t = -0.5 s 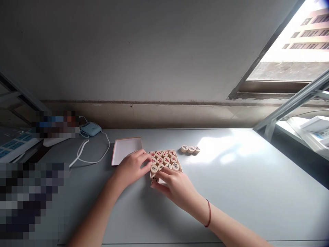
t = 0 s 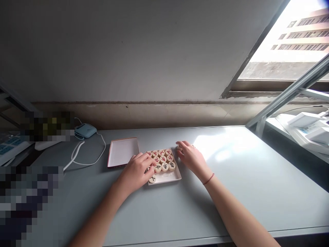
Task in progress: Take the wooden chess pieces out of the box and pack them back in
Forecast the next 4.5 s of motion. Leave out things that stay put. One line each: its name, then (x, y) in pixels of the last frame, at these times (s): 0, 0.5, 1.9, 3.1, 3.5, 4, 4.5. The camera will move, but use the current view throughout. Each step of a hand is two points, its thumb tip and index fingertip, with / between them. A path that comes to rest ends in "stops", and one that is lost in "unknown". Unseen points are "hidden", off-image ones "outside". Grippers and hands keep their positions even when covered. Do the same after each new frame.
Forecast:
round wooden chess piece: (180, 148) (165, 161) (160, 177) hidden hidden (160, 177) hidden
round wooden chess piece: (186, 148) (186, 148) (186, 148) (186, 149) (177, 155) (171, 173) (168, 176)
left hand: (151, 166)/(155, 169) (163, 167)/(166, 156) (158, 183)/(157, 176) (163, 176)/(161, 177) (160, 177)/(165, 177) (159, 180)/(162, 175) (167, 185)/(169, 174)
right hand: (181, 151)/(176, 145) (162, 164)/(164, 162) (162, 178)/(167, 177) (187, 151)/(182, 149) (176, 160)/(174, 157) (172, 180)/(169, 176) (174, 172)/(175, 170)

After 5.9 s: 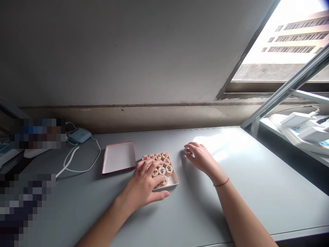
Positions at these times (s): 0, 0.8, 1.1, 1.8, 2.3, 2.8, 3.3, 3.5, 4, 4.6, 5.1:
round wooden chess piece: (188, 150) (171, 167) (176, 159) (175, 163) (174, 163) (174, 163) (174, 163) (174, 164) (175, 166) (175, 170) (174, 177)
left hand: (168, 193)/(162, 183) (164, 175)/(169, 168) (171, 180)/(174, 180) (167, 179)/(171, 182) (172, 183)/(172, 183) (174, 187)/(175, 182) (171, 184)/(174, 186) (171, 183)/(173, 185) (173, 188)/(175, 182) (167, 187)/(170, 181) (165, 186)/(169, 180)
right hand: (188, 152)/(183, 150) (167, 175)/(165, 171) (175, 162)/(178, 161) (173, 164)/(171, 165) (172, 165)/(170, 166) (173, 165)/(171, 166) (173, 165)/(171, 166) (173, 166)/(171, 166) (172, 170)/(175, 171) (173, 175)/(178, 177) (180, 178)/(179, 178)

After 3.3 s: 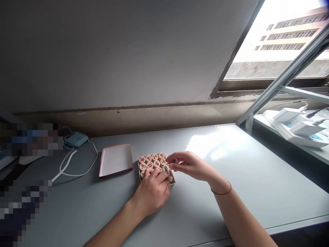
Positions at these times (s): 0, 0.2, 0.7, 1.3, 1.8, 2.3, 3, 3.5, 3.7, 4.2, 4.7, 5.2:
Chinese chess box lid: (116, 160) (116, 160) (116, 160) (116, 160) (116, 160) (116, 160) (115, 155) (148, 154) (151, 150) (153, 160) (153, 162) (152, 158)
round wooden chess piece: (170, 163) (171, 164) (170, 166) (170, 170) (170, 177) (168, 178) (161, 172) stops
left hand: (168, 184)/(171, 186) (167, 183)/(170, 185) (170, 187)/(172, 182) (164, 188)/(167, 181) (162, 186)/(166, 180) (163, 185)/(164, 183) (127, 158)/(129, 163) (134, 154)/(131, 145) (135, 155)/(133, 145) (139, 161)/(140, 159) (138, 166)/(139, 162) (133, 158)/(133, 154)
right hand: (169, 165)/(167, 166) (169, 166)/(168, 166) (168, 170)/(172, 170) (169, 175)/(174, 177) (177, 178)/(175, 177) (172, 190)/(174, 175) (166, 166)/(169, 159) (163, 156)/(163, 144) (164, 152)/(164, 144) (164, 158)/(162, 153) (165, 165)/(162, 157) (167, 152)/(165, 152)

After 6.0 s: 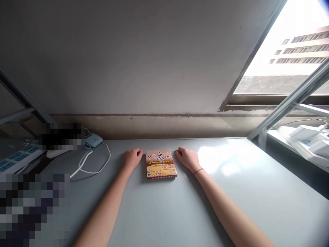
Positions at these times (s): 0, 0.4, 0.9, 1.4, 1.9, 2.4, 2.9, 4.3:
Chinese chess box lid: (161, 164) (161, 164) (161, 164) (161, 164) (161, 163) (160, 160) (137, 153) (122, 169)
chess box tray: hidden hidden hidden hidden hidden (163, 167) (161, 163) (154, 168)
round wooden chess piece: (153, 158) (153, 158) (153, 158) (153, 158) (153, 158) (153, 158) (153, 158) (144, 157)
left hand: (141, 150)/(139, 157) (141, 151)/(139, 158) (141, 152)/(140, 159) (142, 152)/(139, 159) (153, 165)/(154, 155) (161, 178)/(160, 158) (134, 155)/(132, 142) (143, 157)/(141, 159)
right hand: (178, 151)/(180, 156) (178, 150)/(180, 157) (178, 151)/(180, 157) (178, 154)/(180, 161) (177, 153)/(179, 164) (174, 153)/(168, 153) (174, 156)/(172, 156) (168, 164)/(164, 164)

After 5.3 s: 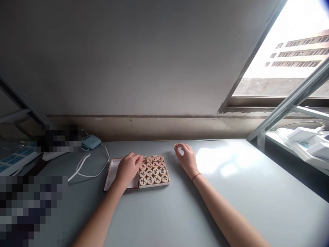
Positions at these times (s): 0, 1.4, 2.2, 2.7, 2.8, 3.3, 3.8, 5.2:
round wooden chess piece: (149, 159) (150, 156) (178, 149) hidden hidden hidden hidden (178, 147)
left hand: (140, 157)/(141, 163) (150, 157)/(151, 158) (141, 158)/(143, 153) (138, 157)/(142, 158) (139, 157)/(142, 157) (143, 158)/(143, 162) (150, 159)/(149, 161) (152, 162)/(153, 158)
right hand: (177, 148)/(175, 148) (160, 163)/(160, 157) (175, 151)/(173, 150) (175, 148)/(173, 146) (173, 147)/(171, 146) (173, 149)/(171, 146) (166, 153)/(163, 148) (152, 164)/(152, 160)

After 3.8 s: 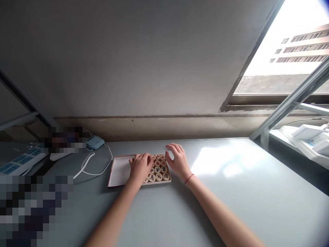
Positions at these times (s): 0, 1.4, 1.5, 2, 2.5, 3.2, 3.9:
round wooden chess piece: hidden (153, 158) (153, 159) (184, 147) (183, 148) (177, 149) (169, 149)
left hand: (152, 159)/(151, 160) (154, 161)/(154, 157) (153, 161)/(155, 157) (153, 162)/(155, 155) (152, 161)/(155, 156) (157, 157)/(155, 162) (160, 155)/(159, 154)
right hand: (168, 152)/(164, 148) (154, 163)/(154, 159) (154, 162)/(153, 159) (182, 146)/(182, 146) (180, 148)/(179, 147) (166, 158)/(165, 158) (172, 155)/(169, 150)

